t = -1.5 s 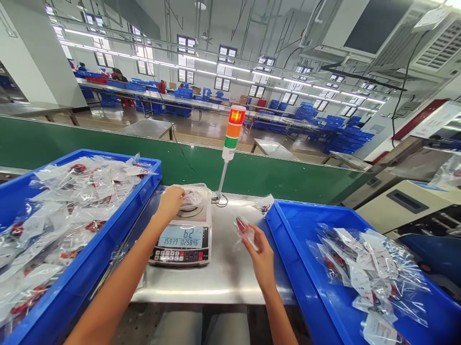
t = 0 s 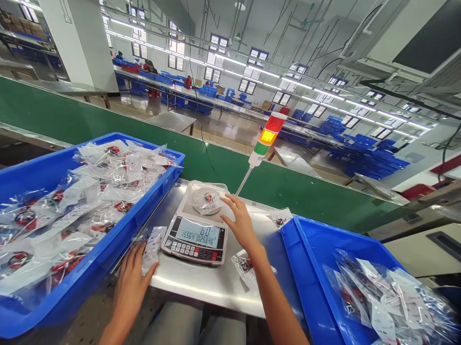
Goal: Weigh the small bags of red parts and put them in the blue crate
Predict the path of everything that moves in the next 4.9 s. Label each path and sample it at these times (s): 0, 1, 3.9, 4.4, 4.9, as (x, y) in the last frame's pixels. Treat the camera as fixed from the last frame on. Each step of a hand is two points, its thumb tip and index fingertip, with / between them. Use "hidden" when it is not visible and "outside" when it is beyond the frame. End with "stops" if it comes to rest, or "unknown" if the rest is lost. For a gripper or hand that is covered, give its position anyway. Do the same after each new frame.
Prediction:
small clear bag of red parts: (149, 247) (198, 190) (207, 199) stops
bunch of clear bags of red parts: hidden hidden (379, 286) (384, 279) (318, 249)
left hand: (153, 259)/(147, 242) (210, 191)/(208, 185) unknown
right hand: (223, 213)/(218, 199) (268, 190)/(263, 185) (365, 289)/(366, 275) (405, 286)/(409, 275) (333, 260)/(330, 245)

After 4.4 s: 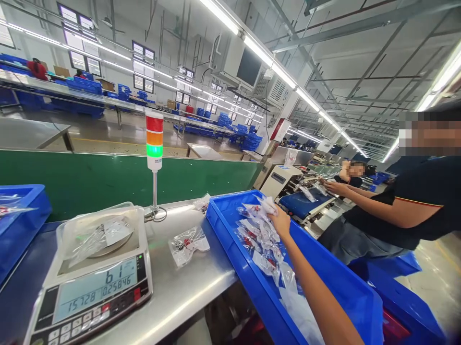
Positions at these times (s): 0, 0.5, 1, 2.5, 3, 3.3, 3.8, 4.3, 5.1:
bunch of clear bags of red parts: (262, 215) (225, 221) (201, 257) (202, 259) (202, 259) (202, 259) (202, 259) (202, 259) hidden
bunch of clear bags of red parts: hidden hidden hidden (263, 223) (262, 219) (258, 230) (265, 227) (263, 214) (198, 261)
right hand: (269, 213)/(269, 205) (233, 224)/(231, 213) (219, 272)/(203, 245) (265, 232)/(263, 222) (271, 225)/(268, 215) (265, 239)/(260, 229) (269, 225)/(268, 220) (256, 210)/(257, 209) (190, 258)/(188, 262)

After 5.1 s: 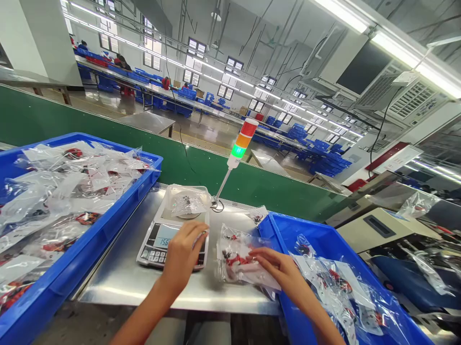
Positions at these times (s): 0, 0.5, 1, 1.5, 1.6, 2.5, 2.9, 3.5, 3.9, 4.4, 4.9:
small clear bag of red parts: (189, 204) (162, 177) (131, 248) stops
bunch of clear bags of red parts: (246, 264) (231, 249) stops
small clear bag of red parts: hidden (204, 197) (188, 206) (188, 206) (188, 206) (189, 198) (144, 192) (197, 289) (238, 229) hidden hidden
small clear bag of red parts: hidden hidden hidden (258, 253) (260, 255) (244, 207) (191, 204) stops
small clear bag of red parts: hidden hidden hidden hidden hidden hidden hidden hidden hidden (245, 244) (254, 225)
left hand: (205, 234)/(211, 231) (146, 173)/(148, 174) (118, 276)/(128, 263) (138, 247)/(145, 234) (159, 231)/(166, 223) (189, 195)/(193, 196) (120, 186)/(120, 189) (187, 261)/(188, 268) (170, 248)/(170, 248) (168, 244)/(168, 244) (173, 235)/(177, 228)
right hand: (253, 257)/(246, 258) (214, 201)/(204, 194) (231, 257)/(231, 243) (259, 255)/(256, 250) (263, 250)/(260, 247) (250, 208)/(251, 206) (223, 212)/(218, 210) (195, 317)/(197, 305) (237, 235)/(241, 236) (251, 253)/(250, 243) (265, 220)/(263, 221)

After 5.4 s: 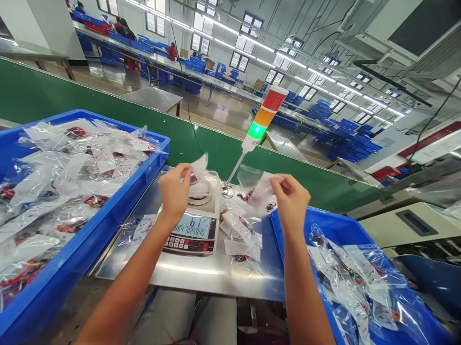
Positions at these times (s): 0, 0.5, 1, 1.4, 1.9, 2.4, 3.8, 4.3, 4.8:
small clear bag of red parts: (139, 230) (139, 230) (139, 230) (139, 230) (139, 230) (139, 230) (133, 242) (188, 177) (204, 191)
small clear bag of red parts: (197, 171) (227, 186) (244, 220) (119, 170) hidden hidden hidden hidden hidden
small clear bag of red parts: (258, 190) (229, 189) (200, 189) (200, 189) (201, 188) (177, 163) hidden hidden hidden
small clear bag of red parts: hidden hidden hidden (246, 231) (255, 217) (202, 189) (222, 171) (262, 204) (265, 231)
left hand: (189, 170)/(193, 169) (220, 177)/(222, 181) (218, 225)/(213, 208) (104, 180)/(83, 171) (203, 200)/(209, 192) (162, 164)/(166, 166) (117, 256)/(129, 242) (184, 187)/(187, 182) (201, 234)/(206, 229)
right hand: (270, 179)/(267, 180) (233, 211)/(232, 185) (242, 234)/(243, 225) (245, 235)/(247, 225) (264, 225)/(259, 221) (222, 196)/(225, 174) (232, 172)/(229, 174) (272, 209)/(270, 210) (277, 234)/(273, 226)

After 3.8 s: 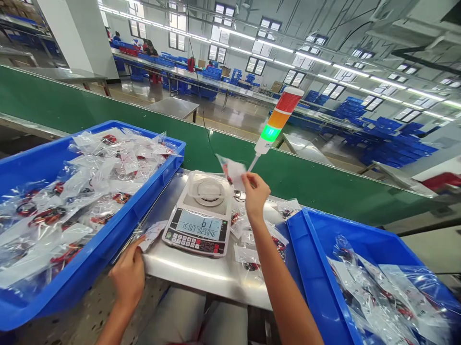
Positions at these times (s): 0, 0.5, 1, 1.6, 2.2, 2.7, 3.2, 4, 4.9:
small clear bag of red parts: (150, 236) (200, 178) (214, 191) (214, 191) (214, 189) (136, 205) (139, 225) (151, 243) (157, 246)
small clear bag of red parts: (233, 172) (275, 208) (279, 237) (283, 245) hidden hidden hidden hidden hidden
small clear bag of red parts: (249, 261) (249, 261) (249, 261) (259, 256) (262, 223) (209, 189) (209, 189) (209, 189) hidden
small clear bag of red parts: hidden hidden hidden hidden hidden hidden (245, 224) (251, 229) (249, 194)
left hand: (137, 247)/(147, 235) (196, 187)/(199, 182) (211, 233)/(216, 228) (196, 216)/(200, 212) (212, 188)/(216, 188) (120, 211)/(120, 211) (126, 232)/(122, 228) (151, 257)/(151, 246) unknown
right hand: (244, 174)/(240, 176) (285, 214)/(284, 215) (293, 241)/(288, 232) (261, 273)/(259, 253) (270, 229)/(269, 223) (235, 197)/(230, 190) (249, 230)/(245, 230) (252, 244)/(249, 241) (266, 188)/(259, 191)

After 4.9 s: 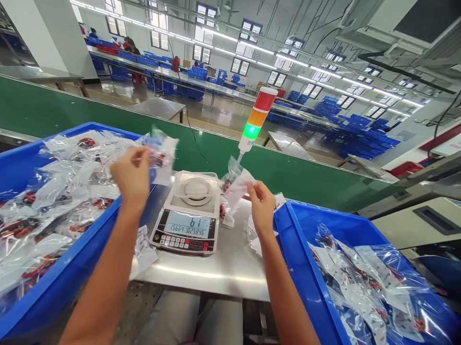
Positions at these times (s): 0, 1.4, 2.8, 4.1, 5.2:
small clear bag of red parts: (234, 191) (198, 189) (161, 173) hidden hidden
small clear bag of red parts: hidden (250, 216) (196, 191) (186, 163) (239, 245)
small clear bag of red parts: hidden hidden hidden (249, 177) (203, 193)
right hand: (248, 183)/(243, 187) (257, 219)/(257, 213) (210, 194)/(207, 182) (259, 176)/(249, 186) (265, 263)/(253, 258)

